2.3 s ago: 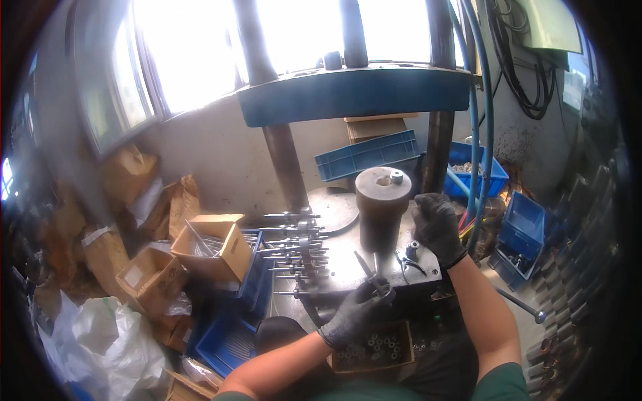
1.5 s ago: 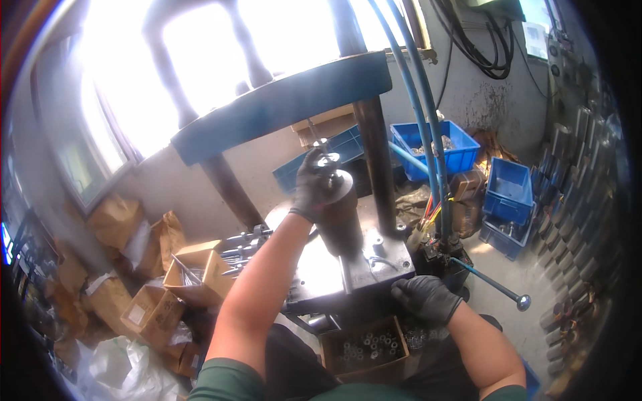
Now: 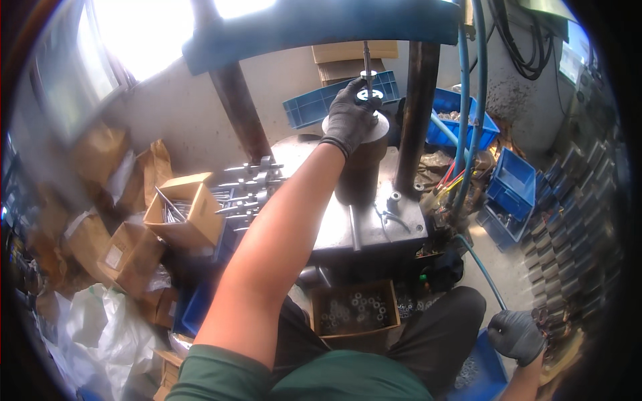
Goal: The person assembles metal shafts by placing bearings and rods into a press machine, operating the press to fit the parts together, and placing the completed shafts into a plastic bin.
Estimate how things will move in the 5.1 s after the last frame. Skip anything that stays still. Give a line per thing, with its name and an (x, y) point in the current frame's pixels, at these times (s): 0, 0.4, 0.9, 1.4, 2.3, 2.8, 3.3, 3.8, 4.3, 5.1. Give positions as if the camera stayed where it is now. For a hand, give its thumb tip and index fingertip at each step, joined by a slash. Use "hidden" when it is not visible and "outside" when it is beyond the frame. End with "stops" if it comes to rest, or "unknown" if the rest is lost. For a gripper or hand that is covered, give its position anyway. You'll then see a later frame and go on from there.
metal shaft with rotor: (369, 93) (369, 94) (369, 95) (369, 95) (368, 95) (367, 96) (369, 96) (372, 96) (370, 96) (377, 257)
blue press lever with ball knob: (488, 280) (488, 274) (491, 268) (507, 219) (490, 270) (490, 271) (489, 272) (498, 257) (505, 205) (488, 253)
left hand: (380, 100)/(369, 82) (381, 102)/(371, 82) (381, 99)/(371, 87) (381, 97)/(372, 91) (380, 99)/(370, 91) (380, 99)/(370, 93) (382, 101)/(372, 92) (386, 102)/(374, 93) (383, 102)/(372, 91) (390, 270)/(386, 252)
right hand: (491, 332)/(494, 328) (496, 323)/(496, 319) (507, 308)/(505, 296) (544, 164)/(545, 148) (501, 312)/(499, 305) (499, 320)/(497, 312) (501, 316)/(498, 308) (526, 270)/(527, 257) (526, 131)/(524, 134) (480, 289)/(493, 270)

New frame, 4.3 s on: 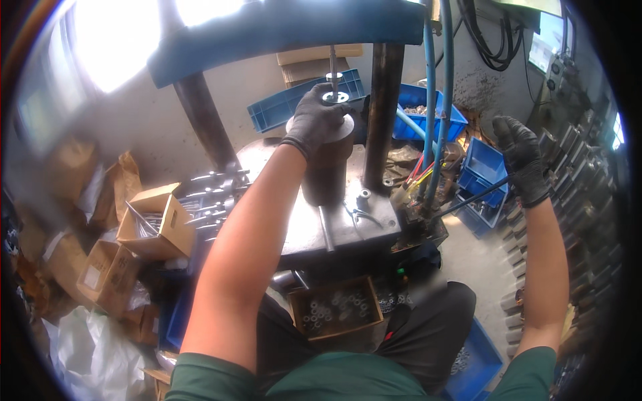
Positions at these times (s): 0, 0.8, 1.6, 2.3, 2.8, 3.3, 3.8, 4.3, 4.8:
metal shaft with rotor: (335, 96) (352, 257) (466, 305) outside hidden hidden hidden hidden hidden
metal shaft with rotor: hidden hidden hidden hidden hidden hidden (225, 226) (246, 213) (309, 236)
blue press lever with ball knob: (478, 195) (466, 244) (485, 250) stops
left hand: (348, 101)/(337, 91) (367, 269)/(361, 251) (343, 281)/(345, 266) (345, 299)/(353, 287) (332, 298)/(343, 288) (330, 274)/(334, 261) (221, 227)/(221, 223) (259, 220)/(248, 213) (320, 239)/(316, 226)
right hand: (497, 121)/(495, 125) (461, 280)/(472, 260) (469, 304)/(464, 284) outside (459, 366)/(458, 365) (445, 285)/(445, 275) (378, 248)/(372, 240) (373, 237)/(369, 230) (381, 202)/(377, 192)

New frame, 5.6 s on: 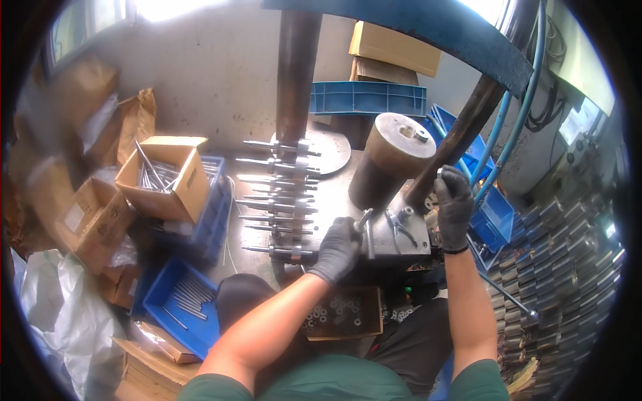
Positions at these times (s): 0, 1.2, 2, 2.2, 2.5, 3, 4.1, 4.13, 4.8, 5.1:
metal shaft with rotor: (355, 229) (350, 233) (414, 101) (407, 98) (413, 104) (415, 108) (418, 107) (417, 107) (419, 107) (424, 109)
blue press lever with ball knob: (505, 293) (505, 293) (505, 293) (505, 293) (505, 293) (505, 293) (476, 301) (476, 301) (484, 291) (506, 255)
small metal bearing ring: (440, 171) (426, 130) (426, 130) hidden hidden hidden hidden hidden hidden hidden
left hand: (358, 231)/(354, 224) (354, 242)/(351, 231) (423, 119)/(419, 98) (418, 116)/(415, 95) (419, 122)/(418, 96) (418, 123)/(422, 102) (426, 115)/(418, 95) (424, 115)/(416, 95) (430, 116)/(417, 102) (434, 118)/(423, 105)
right hand: (437, 181)/(440, 172) (432, 199)/(435, 192) (410, 261)/(410, 259) (408, 262)/(409, 262) (407, 272)/(408, 272) (453, 301)/(458, 288) (472, 350)/(477, 348) (473, 350)/(477, 347) (497, 325)/(497, 313) (546, 219)/(551, 206)

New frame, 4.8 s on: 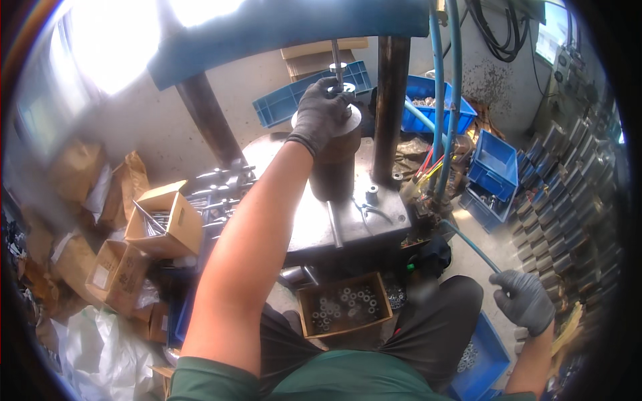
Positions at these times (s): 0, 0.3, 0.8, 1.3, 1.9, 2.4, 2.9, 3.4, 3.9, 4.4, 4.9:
metal shaft with rotor: (341, 87) (344, 87) (342, 86) (340, 87) (338, 88) (339, 90) (341, 89) (381, 259) (394, 296) (503, 318) outside
blue press lever with ball knob: (480, 252) (492, 205) (479, 257) (477, 255) (477, 254) (490, 204) (491, 194) (492, 242) (494, 248) stops
left hand: (352, 91)/(340, 83) (355, 91)/(344, 84) (354, 88)/(343, 82) (353, 88)/(342, 82) (353, 90)/(341, 84) (353, 91)/(342, 83) (352, 101)/(338, 83) (386, 262)/(388, 250) (377, 307)/(387, 290) (345, 277)/(347, 261) (346, 288)/(359, 277)
right hand: (502, 288)/(498, 275) (525, 148)/(524, 132) (493, 308)/(491, 300) (494, 301)/(490, 291) (497, 296)/(493, 287) (526, 145)/(525, 136) (510, 134)/(511, 127) (514, 239)/(517, 223) (378, 293)/(381, 275) (507, 308)/(505, 301) outside

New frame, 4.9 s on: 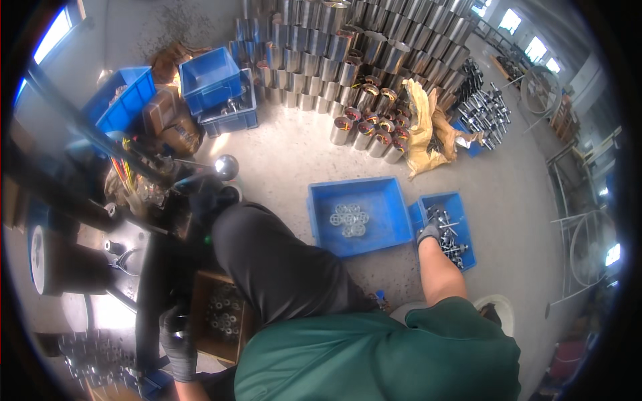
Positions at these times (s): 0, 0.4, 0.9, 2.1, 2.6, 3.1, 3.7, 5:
metal shaft with rotor: hidden hidden hidden (135, 383) (176, 332) (177, 315) (182, 311) (153, 355)
small metal bearing ring: hidden hidden hidden (117, 234) (117, 234) (122, 227) (43, 213) (47, 228)
left hand: (186, 323)/(178, 309) (191, 327)/(183, 309) (172, 352)/(171, 344) (137, 353)/(140, 350) (208, 307)/(197, 303) (202, 291)/(203, 290) (207, 293)/(205, 282) (188, 327)/(175, 309)
right hand: (431, 216)/(425, 220) (420, 209)/(417, 214) (305, 186)/(299, 181) (166, 233)/(159, 230) (153, 231)/(142, 228) (126, 229)/(128, 221) (45, 208)/(41, 201) (146, 264)/(148, 254)

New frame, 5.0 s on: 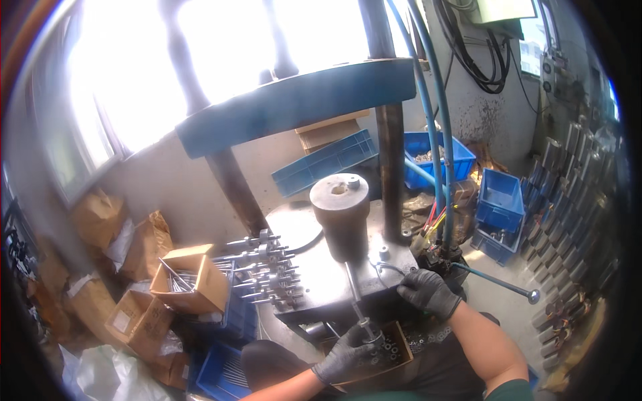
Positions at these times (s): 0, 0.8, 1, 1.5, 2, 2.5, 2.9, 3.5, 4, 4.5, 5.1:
metal shaft with rotor: (370, 334) (338, 161) (342, 163) (335, 158) (351, 160) stops
blue press lever with ball knob: (496, 280) (496, 280) (496, 280) (496, 280) (488, 285) (485, 295) (487, 290) (493, 259) (489, 276) (486, 289) (487, 291)
left hand: (378, 341)/(378, 323) (350, 168)/(342, 152) (348, 173)/(342, 152) (352, 171)/(343, 148) (359, 165)/(346, 144) (359, 165)/(345, 146) (352, 170)/(349, 155) (360, 161)/(351, 156) stops
right hand: (401, 284)/(406, 281) (397, 304)/(402, 305) (397, 310)/(400, 307) (425, 325)/(423, 310) (501, 320)/(502, 308) (498, 337)/(503, 334) (503, 326)/(502, 321) (519, 226)/(518, 212) (515, 279)/(512, 267) (502, 324)/(500, 317) (504, 327)/(501, 321)

